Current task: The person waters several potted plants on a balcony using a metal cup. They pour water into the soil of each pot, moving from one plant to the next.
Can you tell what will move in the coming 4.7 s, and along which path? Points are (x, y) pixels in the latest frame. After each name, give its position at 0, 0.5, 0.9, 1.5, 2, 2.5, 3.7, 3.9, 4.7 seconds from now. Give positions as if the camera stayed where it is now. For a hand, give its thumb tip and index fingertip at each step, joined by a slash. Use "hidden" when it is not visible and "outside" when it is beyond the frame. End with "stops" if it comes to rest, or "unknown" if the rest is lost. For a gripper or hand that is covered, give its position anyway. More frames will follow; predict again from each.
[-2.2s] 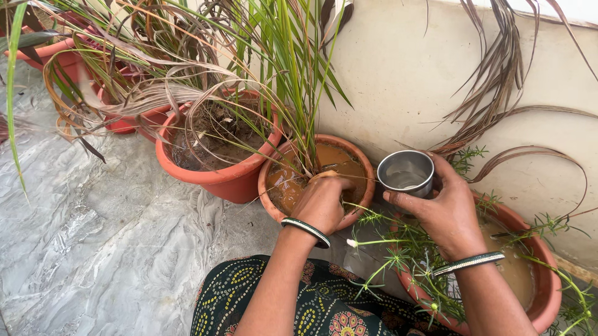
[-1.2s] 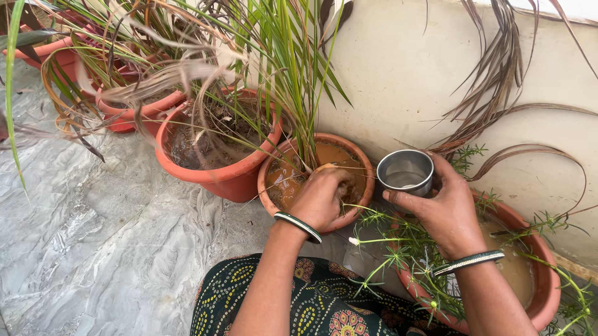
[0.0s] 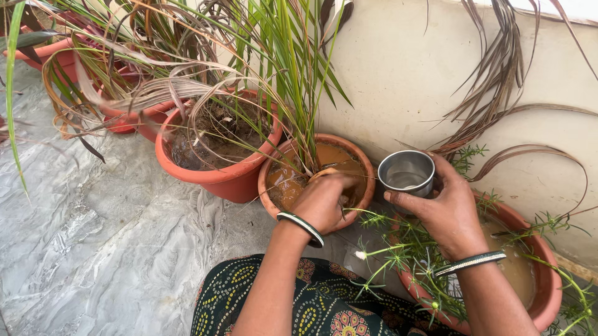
left hand: (338, 199)/(357, 180) (351, 218)/(323, 206) (354, 210)/(352, 186) (349, 184)/(352, 172) (360, 212)/(360, 196) (335, 204)/(340, 196) (350, 187)/(357, 172) (358, 208)/(357, 190) (344, 192)/(357, 179)

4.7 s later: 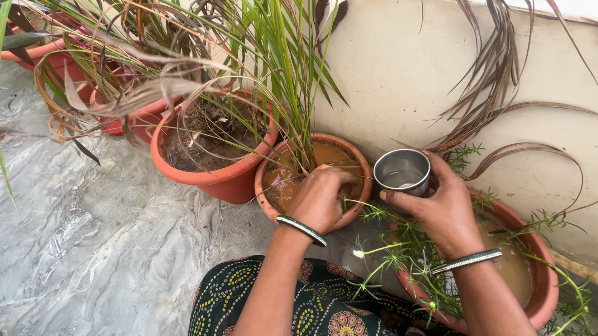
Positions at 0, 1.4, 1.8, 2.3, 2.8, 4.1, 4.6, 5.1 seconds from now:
left hand: (340, 193)/(353, 180) (349, 214)/(351, 195) (346, 219)/(329, 207) (348, 221)/(315, 208) (345, 211)/(331, 200) (343, 188)/(349, 177) (350, 216)/(350, 200) (339, 197)/(349, 188)

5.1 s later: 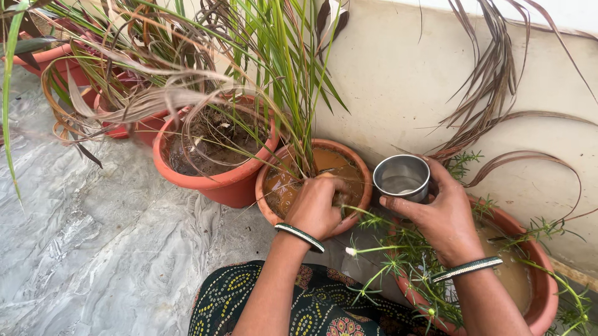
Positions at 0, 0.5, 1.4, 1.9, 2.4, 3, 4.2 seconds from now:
small steel cup: (402, 179) (401, 179) (405, 177) (399, 176) (359, 158) (367, 175) (385, 171)
left hand: (339, 200)/(348, 191) (349, 218)/(343, 204) (357, 209)/(351, 197) (333, 191)/(340, 180) (281, 179)/(284, 178) (284, 188)/(286, 182) (327, 202)/(328, 194)
right hand: (383, 202)/(403, 163) (383, 202)/(403, 163) (386, 198)/(407, 162) (381, 199)/(401, 158) (342, 177)/(355, 139) (351, 197)/(366, 160) (367, 193)/(382, 156)

